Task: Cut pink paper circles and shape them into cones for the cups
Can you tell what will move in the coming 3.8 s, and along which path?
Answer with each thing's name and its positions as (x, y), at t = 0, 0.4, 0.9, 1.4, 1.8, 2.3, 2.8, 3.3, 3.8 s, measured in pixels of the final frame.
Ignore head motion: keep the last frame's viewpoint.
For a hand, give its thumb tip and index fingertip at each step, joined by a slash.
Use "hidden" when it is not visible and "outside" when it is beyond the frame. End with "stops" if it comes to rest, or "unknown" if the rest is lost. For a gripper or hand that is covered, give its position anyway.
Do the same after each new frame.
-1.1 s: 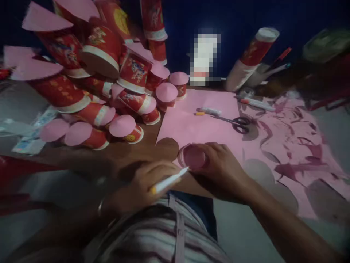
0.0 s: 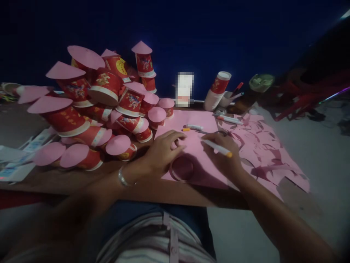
white marker pen: (217, 148) (219, 129) (222, 128) (214, 129) (213, 123) (208, 123) stops
orange marker cap: (186, 129) (186, 129) (193, 129) (192, 132) (200, 120) stops
round ring template: (182, 168) (182, 168) (182, 168) (182, 168) (182, 168) (176, 153) (189, 165) (216, 128) (216, 128)
black-handled scissors: (211, 132) (211, 132) (211, 132) (211, 132) (211, 132) (211, 132) (211, 132) (211, 132) (219, 135)
pink paper sheet: (194, 152) (194, 152) (194, 152) (194, 152) (194, 152) (194, 152) (194, 152) (194, 152) (191, 160)
left hand: (185, 146)/(187, 138) (187, 130)/(186, 130) (194, 131)/(194, 131) (193, 134)/(193, 133) (188, 151)/(188, 138) (177, 166)/(177, 142) (189, 180)/(189, 149) (185, 139)/(182, 129) (179, 135)/(176, 138)
right hand: (204, 143)/(202, 140) (208, 129)/(209, 131) (211, 130)/(212, 132) (210, 129)/(210, 128) (218, 124)/(219, 125) (209, 137)/(205, 134) (197, 170)/(190, 162) (230, 129)/(227, 130) (223, 135)/(219, 125)

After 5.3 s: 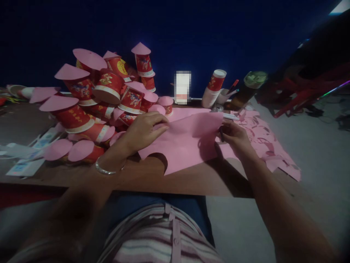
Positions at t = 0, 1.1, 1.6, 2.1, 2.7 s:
black-handled scissors: (223, 131) (243, 125) (270, 125) hidden hidden
pink paper sheet: (185, 139) (196, 126) (216, 136) (256, 136) (233, 150)
left hand: (167, 127)/(168, 126) (170, 154)/(164, 138) (186, 141)/(185, 136) (187, 133)/(208, 157) (172, 150)/(195, 164)
right hand: (215, 133)/(217, 124) (230, 132)/(236, 124) (240, 136)/(244, 124) (291, 137)/(266, 119) (264, 134)/(260, 117)

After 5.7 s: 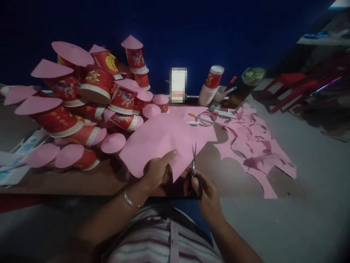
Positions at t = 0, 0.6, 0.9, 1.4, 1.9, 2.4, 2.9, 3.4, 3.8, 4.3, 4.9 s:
black-handled scissors: (194, 172) (196, 175) (198, 177) (201, 181) (203, 185) (203, 185) (204, 187) stops
pink paper sheet: hidden (168, 143) (169, 144) (172, 145) (175, 146) (177, 148) (179, 149) (180, 150) (181, 151) (183, 153) (185, 154)
right hand: (192, 177)/(185, 171) (194, 181)/(187, 176) (197, 183)/(189, 179) (201, 187)/(192, 181) (204, 191)/(194, 185) (204, 194)/(194, 189) (204, 195)/(194, 192) (202, 196)/(194, 194) stops

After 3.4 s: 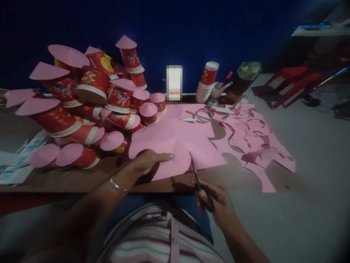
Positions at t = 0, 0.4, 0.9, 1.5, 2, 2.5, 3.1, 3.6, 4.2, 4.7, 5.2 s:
pink paper sheet: (176, 146) (177, 147) (179, 149) (180, 150) (182, 151) (183, 152) (183, 153) (183, 154) stops
left hand: (175, 156)/(171, 160) (174, 157)/(165, 164) (174, 159)/(171, 160) (174, 160)/(174, 159) (174, 160)/(174, 157) (174, 161)/(174, 158) (175, 161)/(174, 159) (174, 164)/(175, 160) (173, 164)/(173, 161) (173, 165)/(172, 162) (173, 167)/(169, 161)
right hand: (197, 189)/(190, 188) (198, 191)/(190, 186) (197, 191)/(189, 187) (197, 191)/(189, 188) (197, 193)/(188, 187) (196, 192)/(188, 187) (198, 193)/(188, 187) (198, 195)/(188, 189) (198, 194)/(194, 198) (200, 195)/(194, 195) (200, 194)/(192, 190)

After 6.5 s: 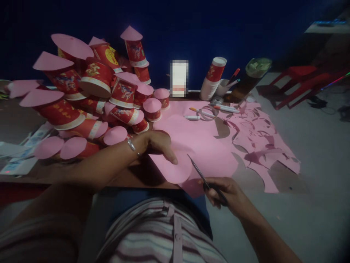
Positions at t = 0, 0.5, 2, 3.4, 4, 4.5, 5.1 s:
black-handled scissors: (205, 181) (206, 180) (192, 172) stops
pink paper sheet: (192, 152) (192, 154) (192, 156) (186, 157) (184, 159) (185, 160) (184, 164)
left hand: (175, 161)/(175, 155) (173, 161)/(175, 153) (177, 148)/(176, 144) (176, 147)/(176, 143) (176, 149)/(176, 145) (177, 150)/(177, 147) (176, 153)/(176, 148)
right hand: (207, 189)/(200, 191) (206, 188)/(198, 188) (188, 179)/(184, 175) (189, 179)/(184, 174) (189, 180)/(185, 174) (191, 178)/(187, 175) (191, 178)/(188, 178)

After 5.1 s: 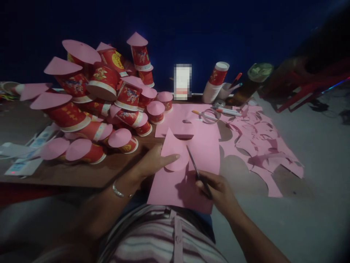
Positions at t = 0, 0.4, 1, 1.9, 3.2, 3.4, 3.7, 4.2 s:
black-handled scissors: (198, 173) (198, 174) (198, 174) (199, 175) (199, 175) (199, 175) (199, 172) (198, 166)
left hand: (180, 155)/(180, 150) (181, 156)/(182, 148) (181, 155)/(182, 147) (182, 155)/(182, 150) (182, 151)/(185, 147) (181, 152)/(185, 147) (182, 147)/(182, 148) (182, 143)/(181, 144)
right hand: (195, 181)/(192, 181) (196, 182)/(192, 181) (197, 182)/(195, 184) (197, 182)/(193, 182) (198, 183)/(192, 178) (197, 182)/(191, 176) (197, 178)/(190, 173) (195, 170)/(189, 167)

